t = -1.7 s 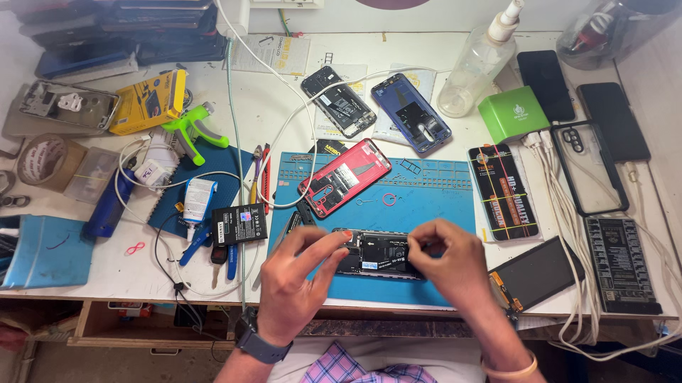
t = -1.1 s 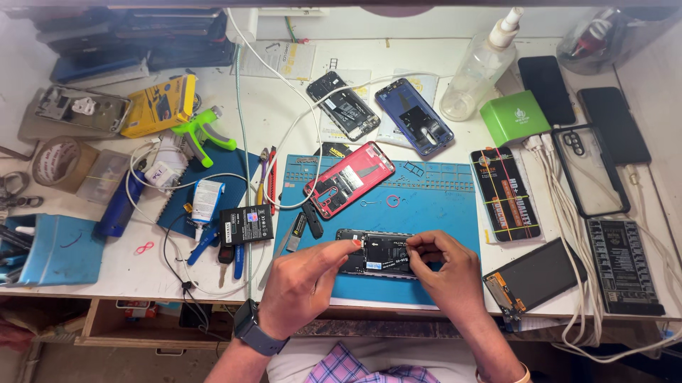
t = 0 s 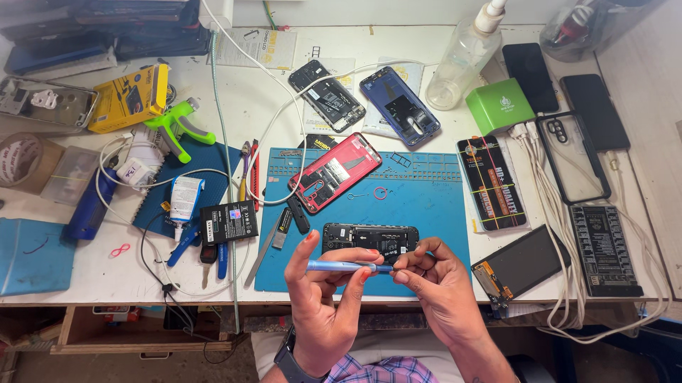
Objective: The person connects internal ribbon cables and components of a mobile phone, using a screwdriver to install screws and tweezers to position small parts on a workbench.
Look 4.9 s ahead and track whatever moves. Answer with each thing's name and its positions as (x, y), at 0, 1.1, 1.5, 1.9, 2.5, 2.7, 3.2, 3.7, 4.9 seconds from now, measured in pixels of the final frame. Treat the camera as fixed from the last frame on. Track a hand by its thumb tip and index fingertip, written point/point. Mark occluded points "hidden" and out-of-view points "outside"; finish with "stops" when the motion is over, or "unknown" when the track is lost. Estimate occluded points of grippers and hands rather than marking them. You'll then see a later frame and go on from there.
light blue precision screwdriver: (347, 266) (402, 241) (408, 239) hidden hidden hidden hidden hidden hidden
left hand: (365, 274)/(316, 231) (407, 250)/(400, 216) (410, 247)/(409, 214) (429, 248)/(460, 225) (424, 240)/(462, 216) (426, 239)/(461, 215) (433, 244)/(462, 222) (434, 243)/(458, 220) (431, 250)/(459, 224)
right hand: (402, 274)/(415, 254) (417, 262)/(418, 245) (417, 261)/(418, 245) (417, 262)/(423, 237) (416, 261)/(423, 244) (416, 261)/(422, 242) stops

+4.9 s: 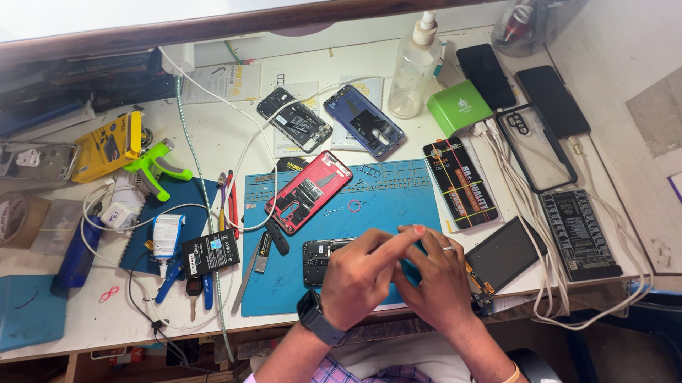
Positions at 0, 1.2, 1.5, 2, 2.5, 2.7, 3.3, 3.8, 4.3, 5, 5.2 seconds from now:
light blue precision screwdriver: hidden hidden hidden hidden (257, 254) (264, 261) (272, 261) (288, 256) (334, 267) (326, 250) (365, 279)
left hand: (399, 255)/(419, 228) (393, 248)/(416, 222) (396, 249)/(420, 223) (394, 258)/(423, 234) (269, 256)/(242, 226) (273, 266)/(253, 236) (281, 270)/(265, 235) (314, 264)/(241, 231) (361, 267)/(311, 246) (344, 257)/(281, 220) (376, 283)/(349, 257)
right hand: (394, 267)/(399, 244) (386, 283)/(401, 237) (385, 283)/(402, 240) (386, 285)/(401, 239) (403, 212)/(403, 203) (372, 206)/(373, 201) (375, 208)/(377, 202) (385, 218)/(381, 226) (398, 242)/(385, 248) (407, 264)/(401, 250) (418, 283)/(399, 268)

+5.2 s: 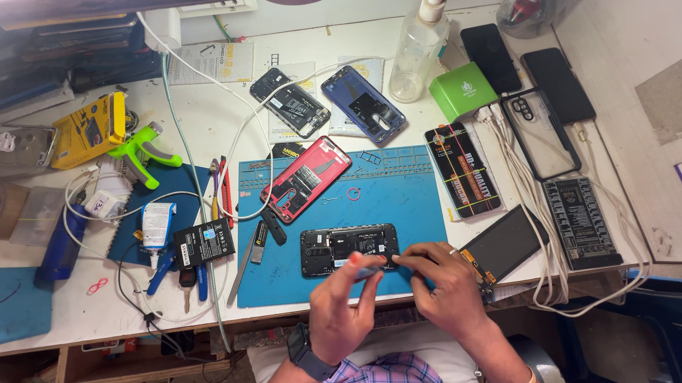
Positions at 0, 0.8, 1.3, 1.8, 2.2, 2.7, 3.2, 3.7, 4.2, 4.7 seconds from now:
light blue precision screwdriver: (367, 271) (400, 265) hidden hidden hidden hidden hidden hidden (406, 243) (403, 190)
left hand: (377, 274)/(351, 250) (393, 274)/(395, 250) (414, 257)/(422, 251) (415, 259)/(423, 245) (414, 260)/(425, 243) (416, 265)/(429, 241) (424, 268)/(432, 244) (422, 270)/(432, 251) (400, 260)/(400, 226) (318, 205)/(315, 205)
right hand: (418, 274)/(399, 259) (417, 274)/(403, 262) (396, 265)/(400, 248) (401, 268)/(403, 253) (401, 266)/(403, 249) (405, 272)/(406, 254) (407, 273)/(413, 253) (416, 267)/(425, 257) (400, 261)/(402, 245) (404, 207)/(419, 176)

